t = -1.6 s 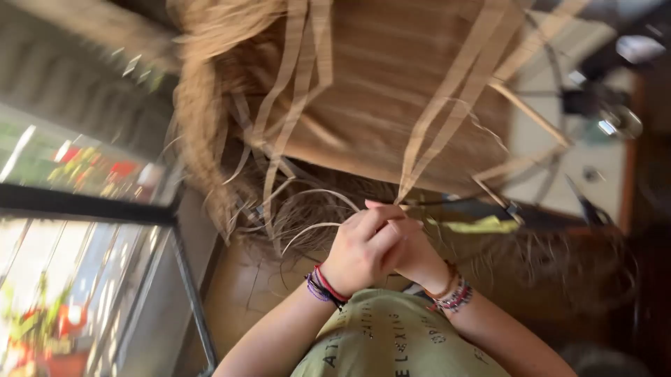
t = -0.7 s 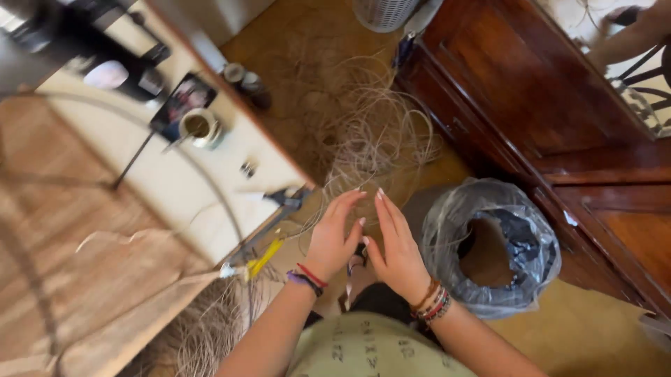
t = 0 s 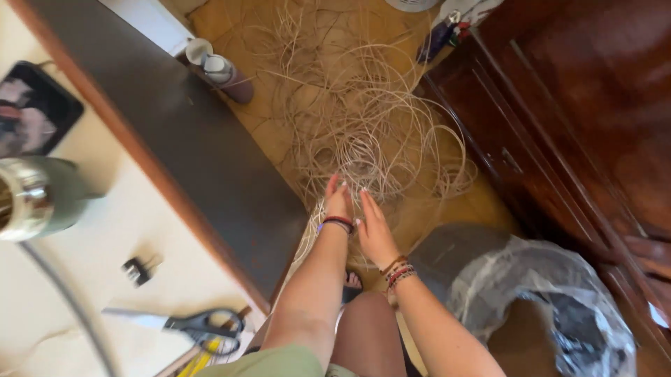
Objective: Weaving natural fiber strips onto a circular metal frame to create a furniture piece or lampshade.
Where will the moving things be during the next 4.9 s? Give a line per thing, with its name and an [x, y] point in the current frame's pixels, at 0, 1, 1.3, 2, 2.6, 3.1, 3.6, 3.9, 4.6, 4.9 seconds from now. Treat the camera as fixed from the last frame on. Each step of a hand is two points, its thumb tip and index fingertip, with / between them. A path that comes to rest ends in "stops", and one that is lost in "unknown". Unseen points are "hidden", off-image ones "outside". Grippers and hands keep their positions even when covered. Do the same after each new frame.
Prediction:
long tan fiber cord: hidden [388, 163] [416, 194] [528, 280] [637, 221] [486, 217] [390, 196] [492, 262] [453, 245] [476, 274]
left hand: [346, 181]/[335, 171] [371, 176]/[429, 174] outside/[495, 7] [582, 256]/[610, 134] [513, 330]/[514, 262] [493, 307]/[492, 307] [388, 240]/[438, 249] [477, 313]/[474, 313] [509, 298]/[503, 284] [436, 328]/[439, 293]
right hand: [359, 221]/[359, 190] [431, 209]/[407, 222] [446, 312]/[446, 311] [522, 316]/[519, 314] outside [556, 279]/[424, 202] [444, 307]/[427, 291] [533, 254]/[409, 220] [463, 285]/[376, 266] [478, 229]/[389, 272]

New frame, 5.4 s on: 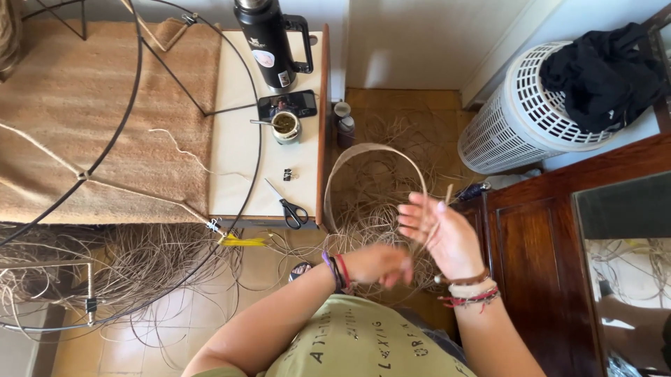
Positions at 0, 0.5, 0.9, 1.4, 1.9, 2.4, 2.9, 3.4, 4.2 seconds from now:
long tan fiber cord: [421, 194] [407, 191] [401, 254] [395, 275] [383, 284] [385, 235] [338, 232] [287, 251] [134, 278]
left hand: [408, 258]/[407, 277] [400, 205]/[410, 219] [395, 187]/[416, 175] [379, 186]/[401, 188] [408, 223]/[429, 219] [341, 199]/[348, 186] [289, 253]/[301, 247] [285, 271]/[265, 239] [111, 301]/[118, 281]
right hand: [439, 201]/[411, 196] [431, 217]/[406, 212] [421, 235]/[404, 240] [410, 228]/[388, 230] [398, 237]/[383, 261] [392, 234]/[384, 238] [366, 230]/[364, 232] [310, 245]/[308, 245] [151, 274]/[151, 276]

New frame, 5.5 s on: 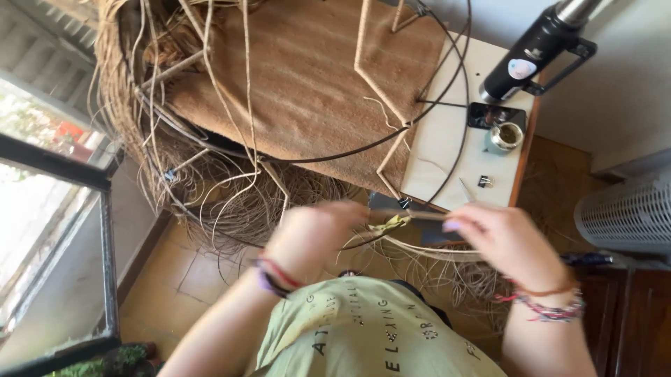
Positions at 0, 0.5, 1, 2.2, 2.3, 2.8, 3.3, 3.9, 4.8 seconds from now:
long tan fiber cord: [409, 216] [412, 227] [401, 239] [301, 197] [301, 196] [287, 177] [286, 178] [293, 165] [294, 101]
left hand: [347, 219]/[361, 213] [392, 238]/[388, 231] [403, 262]/[393, 220] [297, 216]/[295, 179] [289, 203]/[286, 184] [225, 164]/[232, 167] [216, 160]/[223, 161] [222, 151]/[230, 156] [199, 89]/[235, 119]
right hand: [450, 228]/[444, 226] [428, 223]/[424, 228] [405, 241]/[403, 243] [308, 202]/[306, 204] [315, 199]/[311, 202] [347, 200]/[340, 196] [352, 198]/[343, 199] [355, 187]/[358, 193] [369, 74]/[339, 73]

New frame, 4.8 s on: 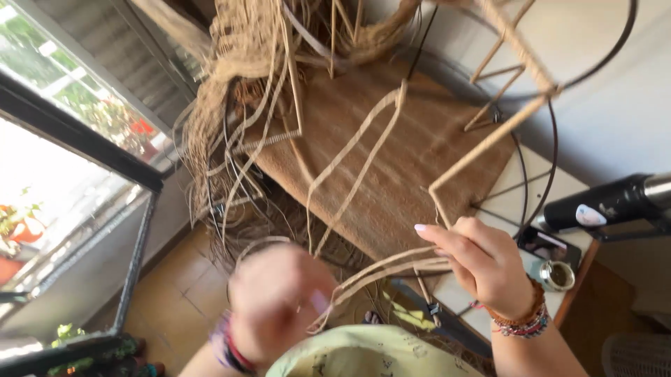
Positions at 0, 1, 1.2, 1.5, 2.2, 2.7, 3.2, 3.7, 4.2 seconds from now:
long tan fiber cord: [383, 267] [429, 113] [428, 115] [465, 144] [476, 150] [451, 175] [467, 183] [438, 184] [455, 177]
left hand: [316, 278]/[333, 294] [428, 162]/[433, 120] [428, 149]/[436, 106] [434, 161]/[427, 158] [488, 141]/[481, 140] [441, 217]/[453, 203] [453, 206]/[456, 202] [383, 214]/[384, 207] [441, 189]/[448, 164]
right hand: [452, 238]/[425, 230] [485, 109]/[471, 100] [479, 117]/[466, 109] [494, 167]/[500, 130] [470, 186]/[474, 192] [453, 198]/[446, 199] [467, 207]/[456, 214] [452, 201]/[442, 205] [455, 195]/[449, 210]

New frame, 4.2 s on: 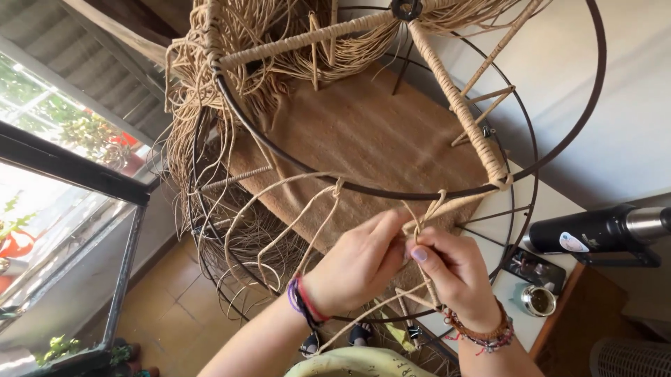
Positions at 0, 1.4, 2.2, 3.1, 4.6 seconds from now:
long tan fiber cord: [414, 230] [385, 241] [391, 229] [386, 232] [383, 249]
left hand: [399, 244]/[407, 218] [323, 253]/[324, 245] [367, 235]/[368, 239] [348, 244]/[348, 240] [330, 269]/[334, 259]
right hand: [413, 251]/[409, 263] [407, 252]/[399, 263] stops

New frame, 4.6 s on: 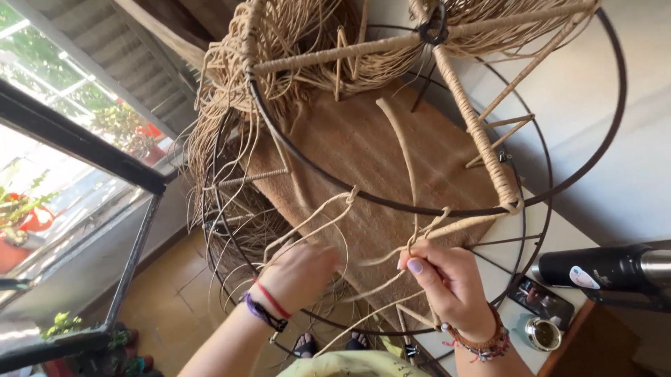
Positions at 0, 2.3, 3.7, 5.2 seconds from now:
long tan fiber cord: [388, 262] [367, 254] [368, 219] [262, 224]
long tan fiber cord: [299, 232] [299, 232] [330, 227] [257, 214]
left hand: [333, 276]/[338, 267] [329, 329]/[343, 329] [351, 238]/[361, 226] [156, 189]/[155, 203]
right hand: [410, 262]/[400, 273] [379, 277]/[354, 264] [389, 212]/[389, 190] [228, 233]/[217, 218]

